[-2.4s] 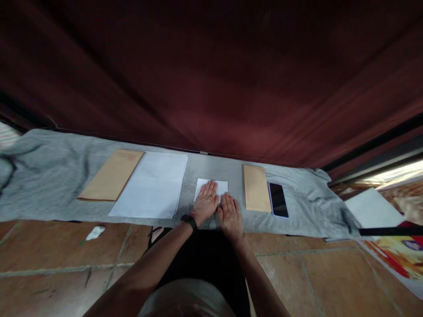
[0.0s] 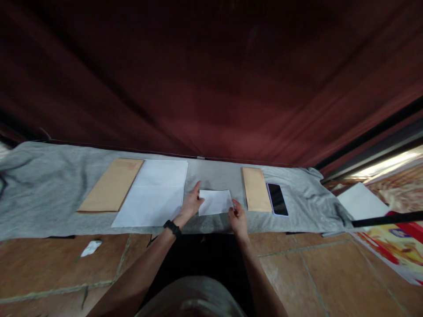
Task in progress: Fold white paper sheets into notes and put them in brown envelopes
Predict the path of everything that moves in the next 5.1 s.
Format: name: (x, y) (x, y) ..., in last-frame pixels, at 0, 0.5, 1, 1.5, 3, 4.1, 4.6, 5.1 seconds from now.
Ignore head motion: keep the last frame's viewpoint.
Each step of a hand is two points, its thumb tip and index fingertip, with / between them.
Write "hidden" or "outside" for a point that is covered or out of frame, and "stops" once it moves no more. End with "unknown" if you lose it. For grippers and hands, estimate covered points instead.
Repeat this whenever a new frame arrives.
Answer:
right hand: (231, 208)/(231, 201) (214, 218)/(212, 206) (213, 218)/(211, 206) (214, 220)/(214, 205) (215, 207)/(218, 195) unknown

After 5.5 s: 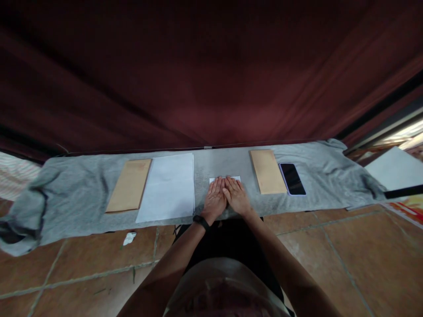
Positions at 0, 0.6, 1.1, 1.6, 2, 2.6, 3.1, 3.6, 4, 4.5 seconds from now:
left hand: (225, 194)/(225, 180) (222, 199)/(219, 185) (230, 213)/(227, 196) (229, 219)/(222, 199) (226, 214)/(222, 198) (228, 194)/(224, 181) (222, 195)/(221, 182) (225, 195)/(223, 182) (224, 195)/(220, 182) (219, 197)/(215, 184)
right hand: (224, 191)/(224, 180) (235, 193)/(238, 181) (228, 209)/(228, 193) (239, 209)/(238, 193) (226, 206)/(226, 192) (233, 196)/(232, 185) (225, 194)/(224, 183) (230, 191)/(231, 180) (237, 191)/(238, 179) (231, 199)/(230, 187)

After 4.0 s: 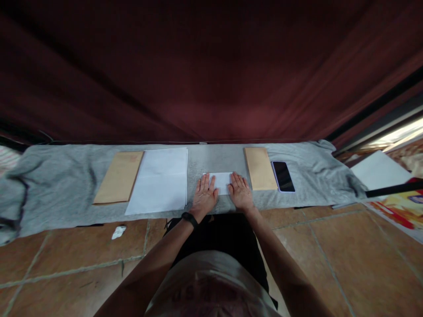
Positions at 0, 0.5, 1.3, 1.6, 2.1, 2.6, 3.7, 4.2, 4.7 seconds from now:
left hand: (217, 191)/(214, 177) (211, 192)/(208, 179) (215, 199)/(214, 185) (224, 208)/(224, 193) (219, 204)/(218, 192) (219, 200)/(220, 186) (214, 191)/(212, 178) (210, 193)/(207, 181) (207, 188)/(208, 181)
right hand: (229, 186)/(231, 175) (223, 195)/(223, 182) (225, 201)/(227, 187) (226, 201)/(228, 188) (226, 200)/(227, 188) (223, 199)/(221, 188) (228, 189)/(230, 177) (231, 190)/(233, 179) unknown

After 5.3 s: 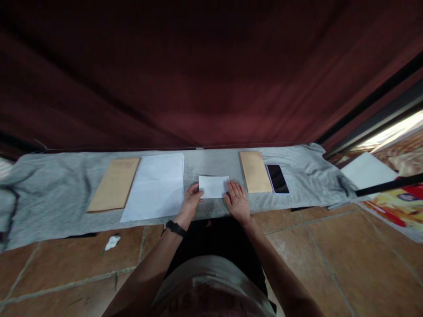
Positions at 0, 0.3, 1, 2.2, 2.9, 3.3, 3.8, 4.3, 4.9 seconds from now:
left hand: (204, 192)/(202, 185) (202, 187)/(205, 186) (206, 193)/(202, 180) (210, 194)/(211, 183) (218, 202)/(220, 188) (213, 198)/(212, 186) (208, 198)/(204, 185) (223, 212)/(225, 198) (218, 214)/(221, 200)
right hand: (224, 197)/(227, 184) (221, 198)/(216, 186) (233, 191)/(230, 188) (230, 198)/(231, 191) (215, 198)/(217, 186) (218, 197)/(221, 185) (226, 197)/(228, 184) (227, 197)/(228, 185) (223, 207)/(221, 195)

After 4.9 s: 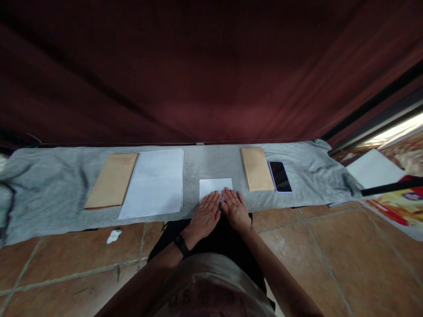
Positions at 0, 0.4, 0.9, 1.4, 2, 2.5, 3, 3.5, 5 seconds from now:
left hand: (218, 212)/(221, 197) (220, 199)/(220, 187) (220, 196)/(222, 183) (209, 197)/(208, 183) (206, 197)/(205, 184) (222, 200)/(223, 187) unknown
right hand: (223, 205)/(222, 193) (224, 193)/(223, 183) (224, 196)/(224, 185) (230, 196)/(230, 184) (220, 206)/(221, 192) (228, 205)/(229, 192) (227, 205)/(229, 191) (222, 199)/(222, 188) (230, 196)/(231, 183)

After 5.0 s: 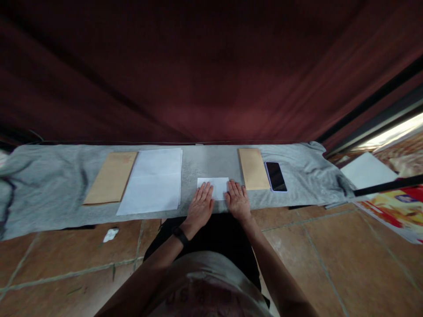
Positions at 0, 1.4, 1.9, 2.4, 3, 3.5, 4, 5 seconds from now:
left hand: (211, 200)/(211, 187) (213, 193)/(211, 181) (204, 195)/(200, 183) (201, 190)/(196, 181) (203, 183)/(204, 180) (208, 192)/(201, 179) (200, 185)/(195, 169) (220, 194)/(215, 181)

